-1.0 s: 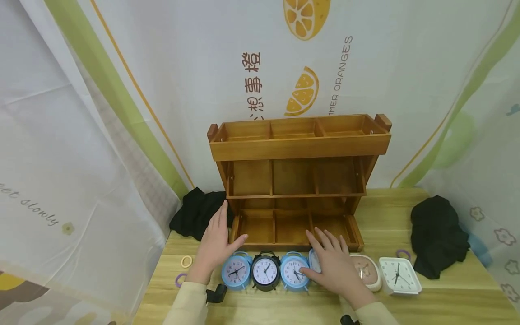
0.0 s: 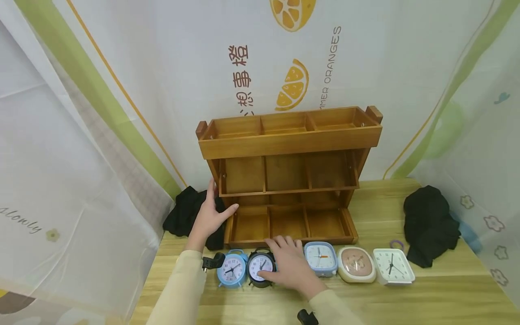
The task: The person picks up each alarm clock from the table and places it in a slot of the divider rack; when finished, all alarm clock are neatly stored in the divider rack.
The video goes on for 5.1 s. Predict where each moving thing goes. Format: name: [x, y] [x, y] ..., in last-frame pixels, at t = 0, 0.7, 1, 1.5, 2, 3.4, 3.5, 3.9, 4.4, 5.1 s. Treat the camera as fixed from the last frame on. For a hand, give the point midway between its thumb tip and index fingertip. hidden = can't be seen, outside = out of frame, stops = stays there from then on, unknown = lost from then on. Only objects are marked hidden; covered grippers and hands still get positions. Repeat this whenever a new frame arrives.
round blue alarm clock: [232, 269] [231, 269] [230, 270] [231, 270] [230, 273] [247, 226] [247, 225] [249, 221] [251, 224] [250, 226]
right hand: [260, 258] [227, 271] [226, 273] [228, 275] [227, 276] [243, 229] [244, 226] stops

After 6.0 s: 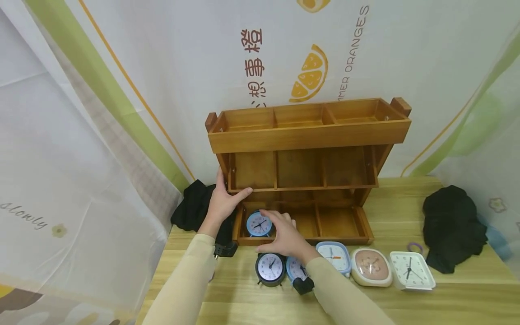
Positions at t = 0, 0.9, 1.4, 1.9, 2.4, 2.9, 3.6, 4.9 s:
round black alarm clock: [271, 267] [271, 267] [270, 267] [270, 267] [270, 267] [272, 264] [282, 246] [298, 220]
right hand: [257, 231] [264, 263] [267, 270] [266, 270] [266, 272] [267, 267] [278, 248] [296, 222]

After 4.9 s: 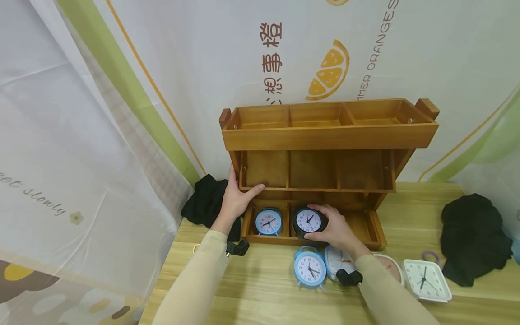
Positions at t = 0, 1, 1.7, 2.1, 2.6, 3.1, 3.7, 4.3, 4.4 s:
right hand: [307, 223] [307, 222] [306, 223] [307, 224] [307, 224] [306, 221] [302, 239] [301, 261] [302, 264]

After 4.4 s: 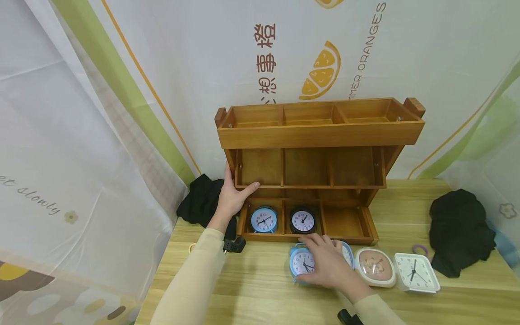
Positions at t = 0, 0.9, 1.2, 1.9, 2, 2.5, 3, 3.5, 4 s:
round blue alarm clock: [304, 264] [304, 264] [304, 264] [303, 258] [304, 258] [312, 248] [321, 239] [329, 232] [335, 224]
right hand: [297, 260] [299, 268] [299, 268] [298, 262] [299, 261] [307, 251] [317, 241] [325, 234] [331, 224]

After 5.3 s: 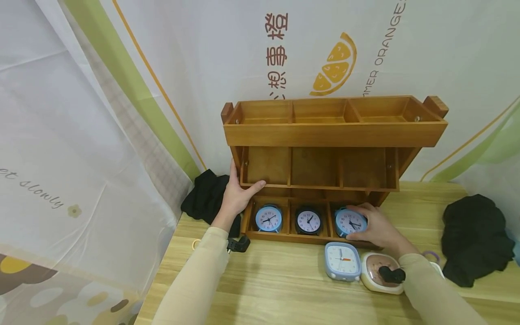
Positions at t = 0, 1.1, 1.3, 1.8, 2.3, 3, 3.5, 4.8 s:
square light blue alarm clock: [343, 261] [343, 261] [343, 261] [343, 261] [343, 261] [339, 265] [337, 268] [318, 234]
right hand: [347, 224] [348, 223] [347, 230] [342, 257] [342, 262] [337, 267] [335, 270] [320, 236]

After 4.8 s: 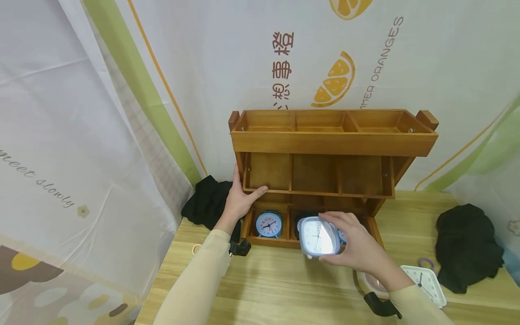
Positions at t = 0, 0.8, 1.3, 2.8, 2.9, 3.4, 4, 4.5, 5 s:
square light blue alarm clock: [318, 237] [284, 178] [272, 170] stops
right hand: [320, 239] [284, 180] [267, 170] [270, 170] [270, 171] [274, 175] [289, 189] [311, 209] [335, 228]

